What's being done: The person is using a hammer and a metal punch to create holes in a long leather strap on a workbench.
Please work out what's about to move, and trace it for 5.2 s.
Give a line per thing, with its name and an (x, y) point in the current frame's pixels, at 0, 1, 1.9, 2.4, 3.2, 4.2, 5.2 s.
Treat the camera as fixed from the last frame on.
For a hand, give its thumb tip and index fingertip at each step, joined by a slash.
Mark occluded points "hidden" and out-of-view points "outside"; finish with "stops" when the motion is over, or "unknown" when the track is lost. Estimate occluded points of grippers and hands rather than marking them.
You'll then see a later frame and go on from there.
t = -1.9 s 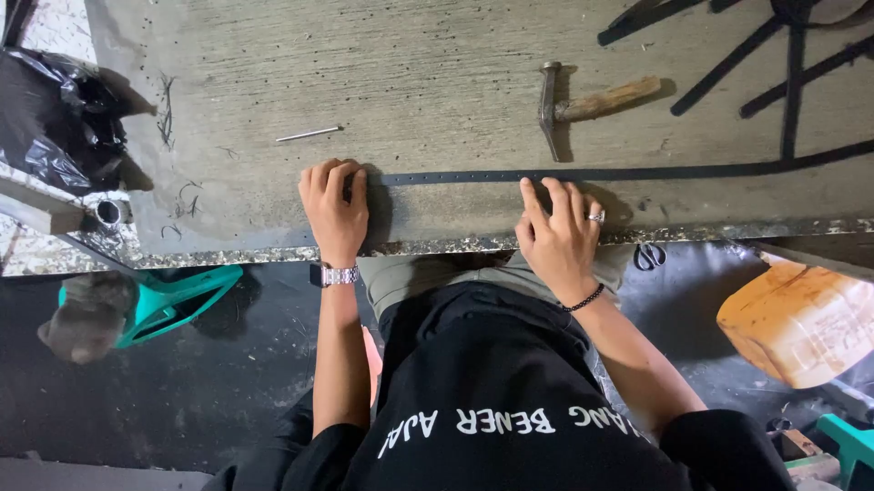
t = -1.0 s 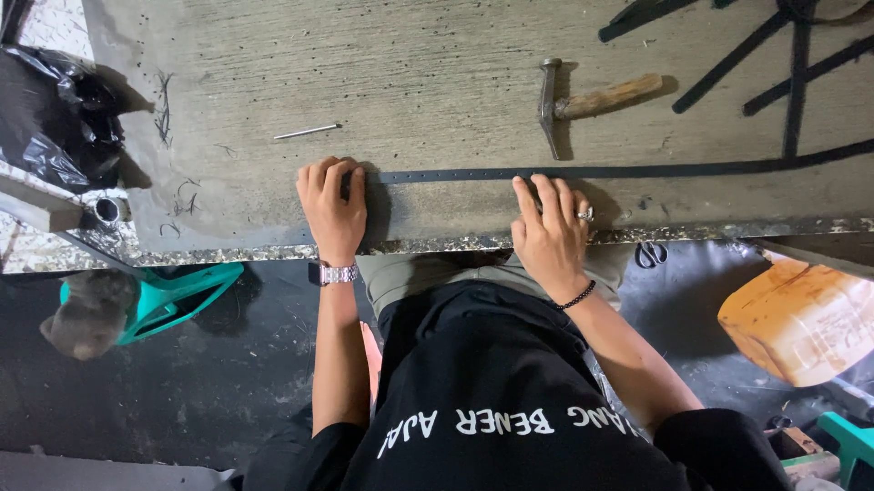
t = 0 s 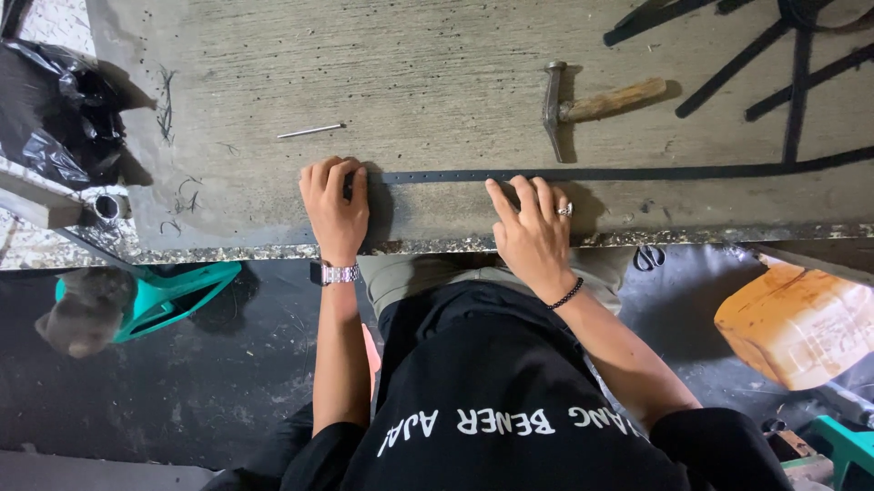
long black leather strap: (615, 173) (614, 202) outside hidden hidden hidden hidden
long black leather strap: (799, 87) (799, 87) (799, 87) (799, 87) (806, 26) (628, 78) (607, 196)
left hand: (358, 163)/(358, 170) (327, 196)/(329, 190) outside (431, 131)/(433, 122) (484, 160)/(492, 149) (493, 223)/(487, 250) (345, 197)/(341, 220)
right hand: (510, 215)/(490, 186) (632, 203)/(649, 206) outside (584, 42)/(592, 24) (781, 137)/(799, 136) (574, 187)/(550, 198) outside

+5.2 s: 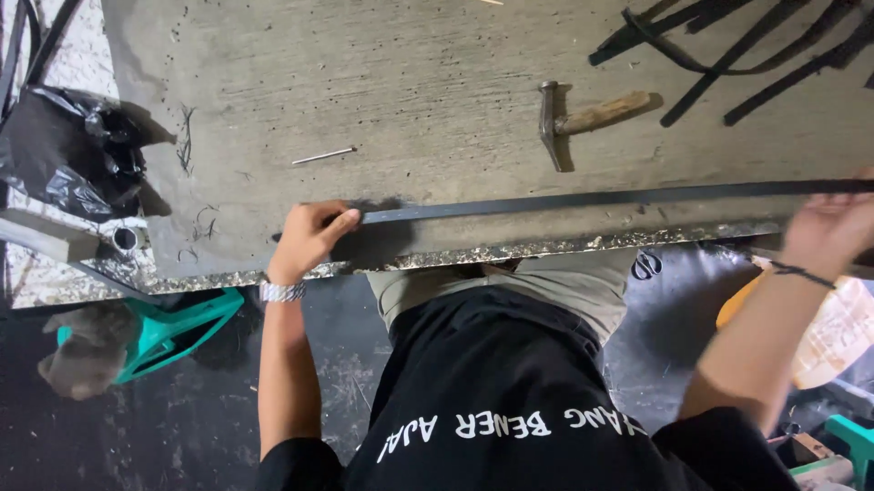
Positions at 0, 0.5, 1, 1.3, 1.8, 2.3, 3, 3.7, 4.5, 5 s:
long black leather strap: (601, 198) (599, 175) (576, 185) (585, 176) (582, 167) (579, 167) (572, 172) (557, 172) stops
thin metal punch: (324, 155) (324, 155) (324, 155) (324, 155) (324, 155) (330, 132) (329, 133) (382, 185) (388, 187) (392, 191)
left hand: (358, 211)/(354, 234) (349, 190)/(351, 181) (330, 207)/(338, 206) (359, 201)/(365, 203) (308, 167)/(311, 148) (334, 157)/(325, 137) (328, 144)/(335, 145) (382, 185)/(381, 181) (393, 190)/(398, 187) (398, 192)/(406, 188)
right hand: outside/(870, 168) (857, 169)/(838, 210) (660, 187)/(658, 167) (694, 170)/(697, 146) (609, 178)/(599, 175) (486, 197)/(479, 187) (493, 198)/(488, 183) (488, 194)/(488, 176) (493, 196)/(493, 170) (490, 199)/(495, 170)

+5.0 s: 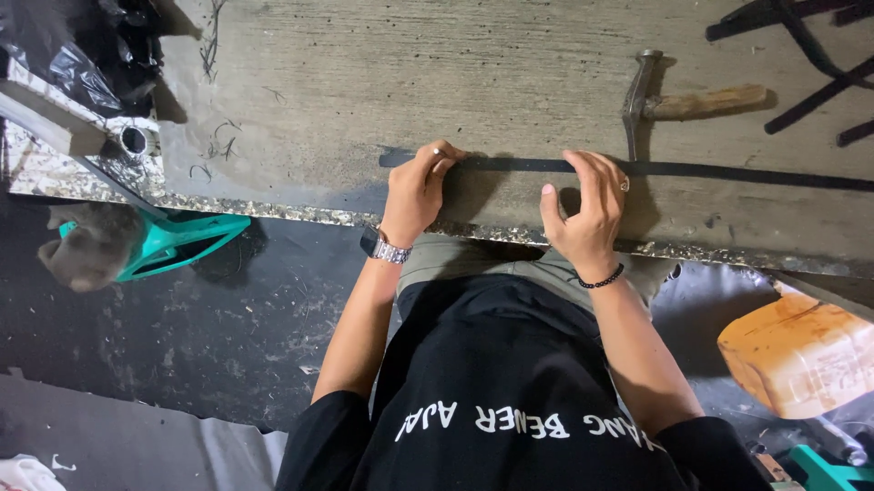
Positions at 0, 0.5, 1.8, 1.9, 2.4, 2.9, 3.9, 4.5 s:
wooden-handled hammer: (676, 106) (676, 106) (676, 106) (676, 106) (676, 106) (676, 106) (538, 178) (563, 195)
thin metal punch: (440, 153) (436, 145) (435, 139) (437, 140) (443, 144) (455, 152) (463, 144) (474, 151)
left hand: (446, 155)/(457, 152) (440, 149)/(451, 149) (447, 148)/(454, 139) (446, 149)/(454, 141) (451, 155)/(460, 149) (458, 159)/(464, 163) (466, 155)/(468, 159) (469, 153)/(475, 159)
right hand: (549, 184)/(564, 153) (550, 186)/(567, 153) (551, 185)/(562, 157) (551, 185)/(562, 157) (553, 184)/(563, 156) (697, 149)/(701, 89) (537, 207)/(551, 182) (556, 224)/(578, 179)

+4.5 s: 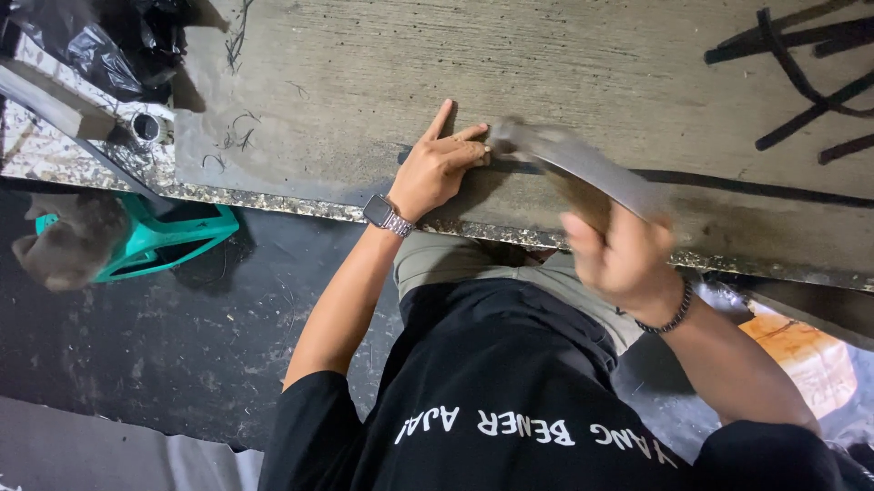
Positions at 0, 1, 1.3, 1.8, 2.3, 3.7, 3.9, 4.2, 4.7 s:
wooden-handled hammer: (580, 188) (567, 145) (563, 149) (561, 149) (560, 151) (605, 212) (560, 175) (615, 136) (590, 142)
thin metal punch: (486, 153) (454, 143) (434, 124) (475, 142) (479, 147) (495, 156) (500, 159) (495, 158) (462, 131)
left hand: (481, 155)/(486, 160) (469, 154)/(474, 158) (451, 132)/(461, 141) (487, 147)/(494, 149) (488, 151)/(495, 153) (482, 159)/(493, 166) (483, 160)/(496, 165) (486, 160)/(493, 164) (472, 141)/(481, 151)
right hand: (575, 214)/(596, 172) (546, 172)/(582, 161) (546, 173)/(581, 159) (546, 172)/(581, 158) (546, 173)/(580, 159) (604, 226)/(610, 220) (554, 214)/(574, 199) (601, 169)/(616, 168) (580, 166)/(595, 171)

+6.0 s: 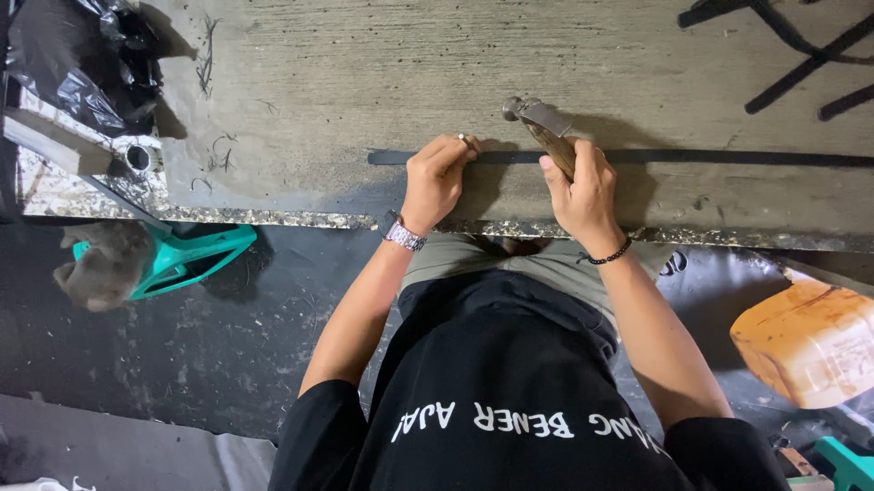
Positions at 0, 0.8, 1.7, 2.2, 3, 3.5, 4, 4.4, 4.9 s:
long black leather strap: (631, 157) (631, 157) (631, 157) (631, 157) (648, 160) stops
wooden-handled hammer: (552, 139) (551, 139) (522, 170) (555, 161) (558, 116) (555, 120) stops
thin metal punch: (467, 142) (473, 147) (473, 151) (485, 150) (438, 137) (471, 135) (479, 142) stops
left hand: (468, 147)/(478, 150) (470, 148)/(479, 152) (469, 150)/(482, 154) (469, 151)/(481, 151) (424, 131)/(443, 140) (483, 142)/(488, 147) (482, 145)/(493, 148) (483, 149)/(491, 151) (480, 149)/(491, 156)
right hand: (543, 158)/(563, 146) (543, 159)/(563, 145) (527, 198)/(550, 175) (558, 191)/(574, 179) (552, 142)/(570, 143) stops

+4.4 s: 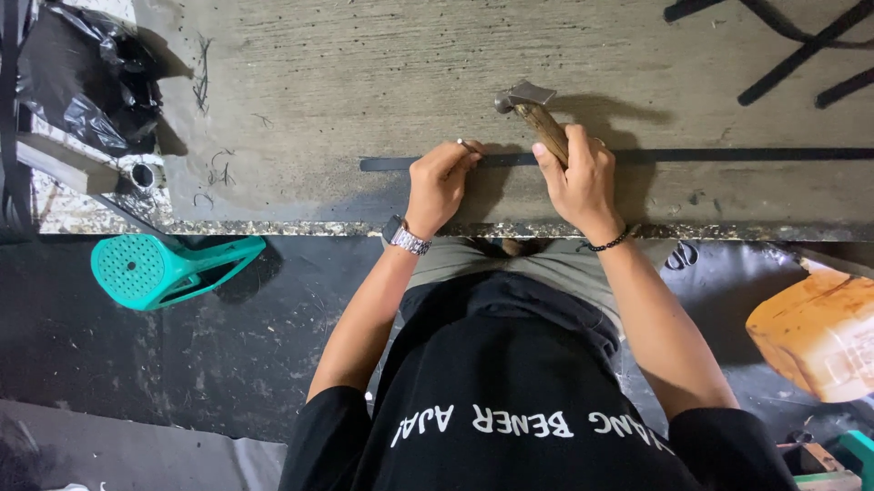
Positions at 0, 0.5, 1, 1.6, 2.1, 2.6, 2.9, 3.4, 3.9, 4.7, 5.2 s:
wooden-handled hammer: (541, 123) (542, 124) (559, 145) (574, 181) (588, 118) (579, 129) (577, 131) (573, 133) (574, 134) (546, 171) (629, 143)
thin metal punch: (467, 146) (473, 149) (484, 153) (487, 152) (479, 146) (427, 133) (472, 142) (479, 144) (485, 148) (496, 151) (502, 154)
left hand: (472, 154)/(480, 156) (469, 154)/(480, 160) (470, 158)/(479, 163) (475, 160)/(484, 161) (480, 157)/(483, 159) (443, 138)/(452, 139) (486, 150)/(492, 148) (489, 152)/(495, 152) (493, 154)/(499, 158) stops
right hand: (537, 148)/(560, 138) (537, 148)/(558, 139) (552, 173)/(574, 161) (547, 207)/(570, 188) (581, 145)/(596, 141) (572, 154)/(591, 152) (571, 154)/(587, 147) (569, 157)/(588, 151) (568, 157)/(587, 150) (554, 208)/(579, 190) (607, 173)/(629, 173)

